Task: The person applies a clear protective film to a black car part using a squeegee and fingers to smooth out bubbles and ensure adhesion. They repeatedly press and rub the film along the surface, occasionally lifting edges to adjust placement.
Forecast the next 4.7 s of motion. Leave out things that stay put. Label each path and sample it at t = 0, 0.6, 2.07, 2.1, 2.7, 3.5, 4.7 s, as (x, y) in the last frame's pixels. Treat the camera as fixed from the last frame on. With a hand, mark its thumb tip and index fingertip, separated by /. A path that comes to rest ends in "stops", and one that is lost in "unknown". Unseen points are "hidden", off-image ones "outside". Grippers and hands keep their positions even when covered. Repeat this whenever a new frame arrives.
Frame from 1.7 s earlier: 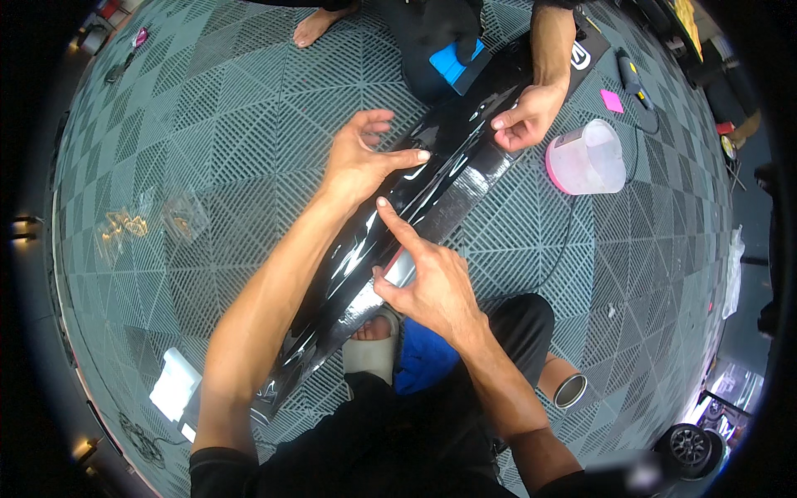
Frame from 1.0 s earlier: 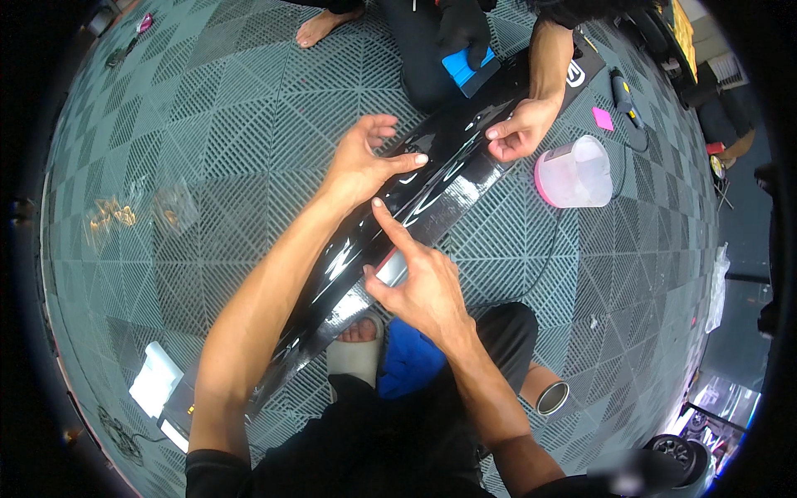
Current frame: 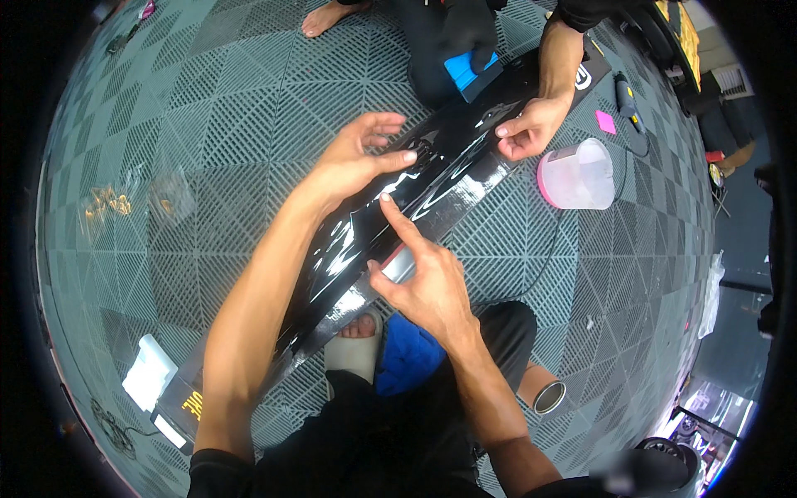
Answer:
grey squeegee with red edges: (397, 263) (420, 255) (425, 134) (425, 135) (420, 141) stops
left hand: (419, 159)/(402, 122) (420, 173)/(408, 129) (418, 202)/(416, 187) (419, 202)/(416, 186) (418, 201)/(415, 182) (417, 202)/(402, 178) (420, 204)/(410, 183)
right hand: (377, 270)/(388, 199) (380, 271)/(415, 189) (422, 146)/(407, 108) (422, 147)/(406, 109) (419, 152)/(402, 119) (419, 157)/(400, 124) (422, 158)/(403, 123)

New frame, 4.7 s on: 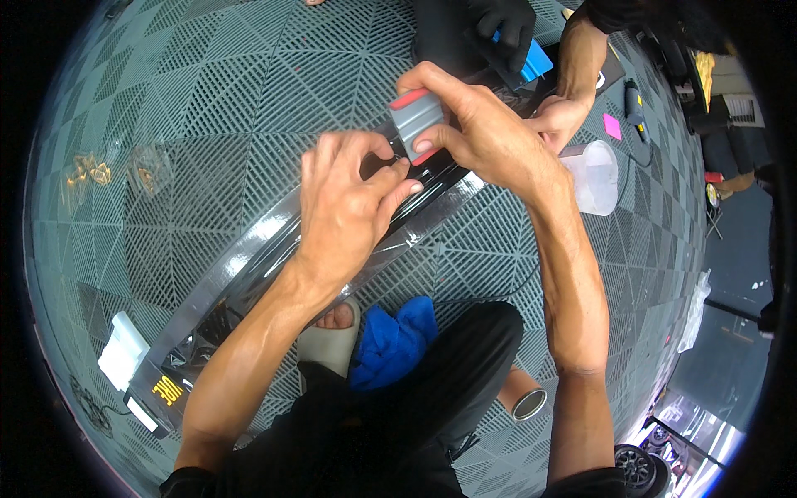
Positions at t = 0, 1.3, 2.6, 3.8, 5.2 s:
grey squeegee with red edges: (420, 124) (429, 121) (476, 126) (498, 219) (479, 125)
long glossy black car part with clear film: (376, 204) (375, 203) (382, 198) (404, 175) (389, 202)
left hand: (412, 191)/(403, 166) (416, 196)/(411, 171) (415, 199)/(423, 169) (358, 142)/(375, 109) (420, 172)/(426, 134)
right hand: (419, 139)/(402, 96) (436, 129)/(413, 91) (451, 123)/(493, 102) (475, 211)/(514, 197) (456, 134)/(487, 108)

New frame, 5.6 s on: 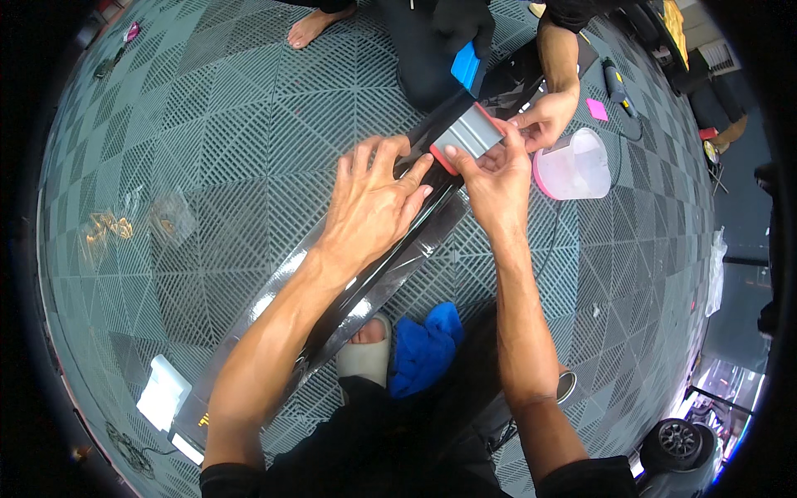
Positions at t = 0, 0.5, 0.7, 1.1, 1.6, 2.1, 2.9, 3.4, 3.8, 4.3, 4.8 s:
grey squeegee with red edges: (468, 137) (488, 131) (482, 128) (475, 128) (463, 132) (458, 130) (460, 126) (445, 123) (471, 127) (497, 128) (520, 152)
long glossy black car part with clear film: (394, 224) (394, 223) (397, 222) (395, 223) (393, 222) (394, 224) (390, 225) (393, 224) (402, 220) (405, 223) (409, 217)
right hand: (451, 146)/(475, 119) (469, 137)/(502, 114) (463, 138)/(498, 112) (455, 139)/(490, 112) (448, 145)/(479, 115) (442, 145)/(473, 115) (444, 139)/(472, 110) (437, 141)/(465, 111) (447, 142)/(480, 119) (480, 135)/(513, 118) (506, 152)/(538, 141)

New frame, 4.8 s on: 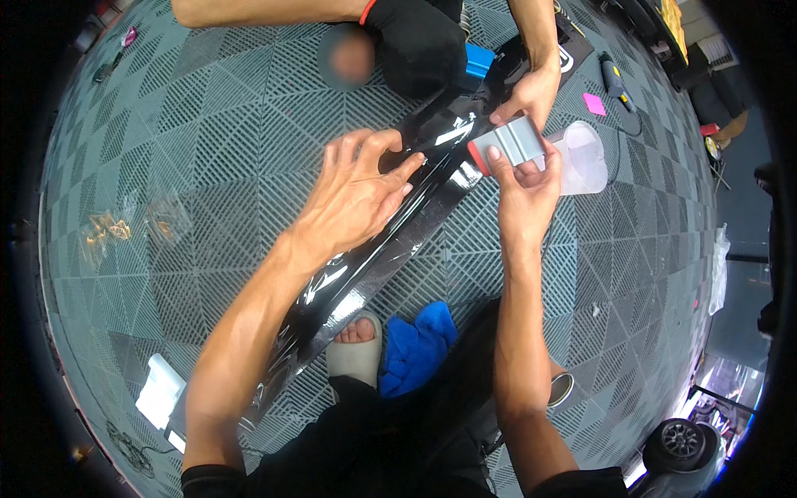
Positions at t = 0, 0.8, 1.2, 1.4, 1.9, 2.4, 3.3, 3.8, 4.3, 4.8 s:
grey squeegee with red edges: (507, 144) (457, 133) (459, 137) (461, 142) (478, 157) (535, 237) (500, 243) (473, 125) (459, 138) (467, 145)
long glossy black car part with clear film: (392, 214) (390, 213) (392, 213) (393, 213) (397, 211) (403, 209) (407, 201) (394, 215) (392, 220) (392, 223)
right hand: (492, 145)/(526, 133) (443, 145)/(471, 115) (446, 150)/(474, 117) (446, 154)/(473, 123) (462, 168)/(494, 144) (525, 237)/(549, 227) (490, 248)/(512, 232) (461, 142)/(488, 107) (443, 152)/(473, 119) (449, 154)/(482, 129)

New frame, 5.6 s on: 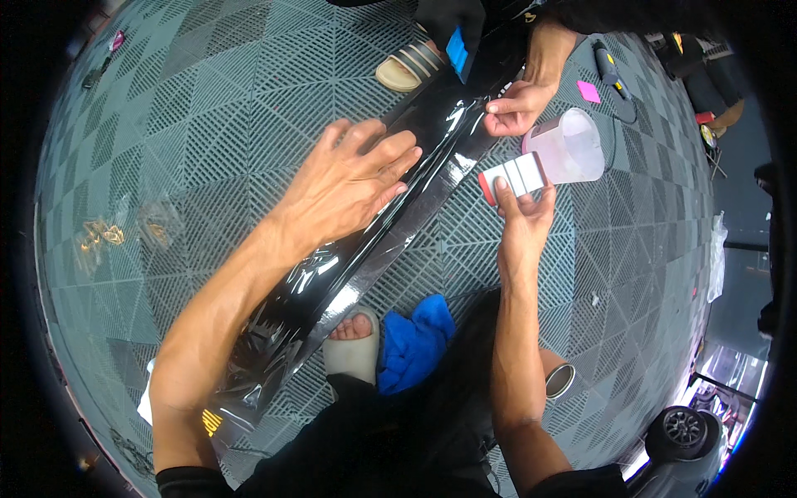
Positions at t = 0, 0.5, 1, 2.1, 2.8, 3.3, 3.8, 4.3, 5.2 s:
grey squeegee with red edges: (512, 178) (496, 186) (502, 209) (461, 181) (448, 209) (474, 185) (467, 174) (448, 185) (447, 185)
left hand: (396, 189)/(415, 155) (405, 230)/(417, 177) (380, 154)/(351, 121) (392, 147)/(385, 136) (388, 155)/(379, 139) (392, 168)/(359, 119) (400, 167)/(380, 138) stops
right hand: (498, 179)/(529, 163) (484, 190)/(514, 173) (534, 160)/(508, 185) (415, 162)/(461, 159) (412, 180)/(441, 172) (467, 169)/(485, 153) (457, 151)/(471, 155) (435, 160)/(435, 168) (434, 159)/(424, 169)

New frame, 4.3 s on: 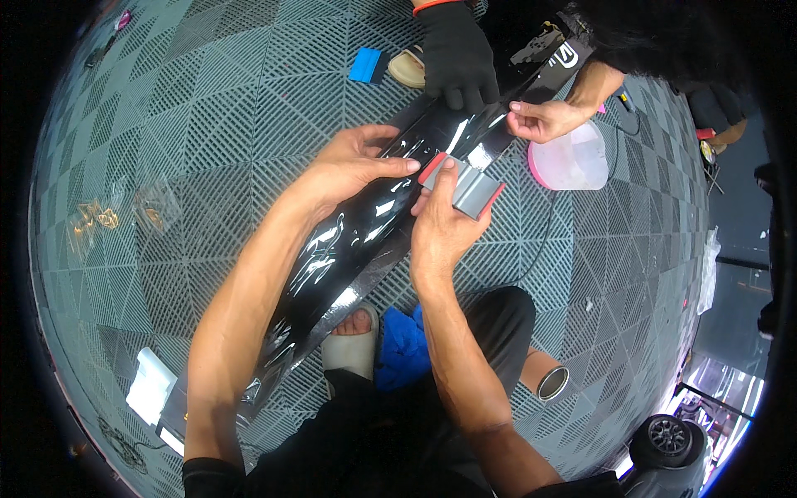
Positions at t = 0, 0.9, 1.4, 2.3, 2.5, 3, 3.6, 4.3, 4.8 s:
grey squeegee with red edges: (462, 186) (461, 185) (444, 204) (483, 195) (502, 161) (446, 168) (445, 177) stops
left hand: (417, 167)/(396, 140) (414, 166)/(395, 138) (415, 166)/(394, 133) (404, 142)/(393, 137) (399, 133)/(397, 141) (404, 138)/(391, 148) (404, 132)/(386, 141) (399, 125)/(368, 129) (398, 116)/(370, 128)
right hand: (452, 159)/(450, 167) (450, 159)/(437, 167) (435, 176)/(424, 187) (474, 178)/(461, 178) (476, 165)/(491, 148) (436, 168)/(444, 152) (431, 186)/(439, 159) (437, 184)/(435, 156) (436, 182)/(431, 154)

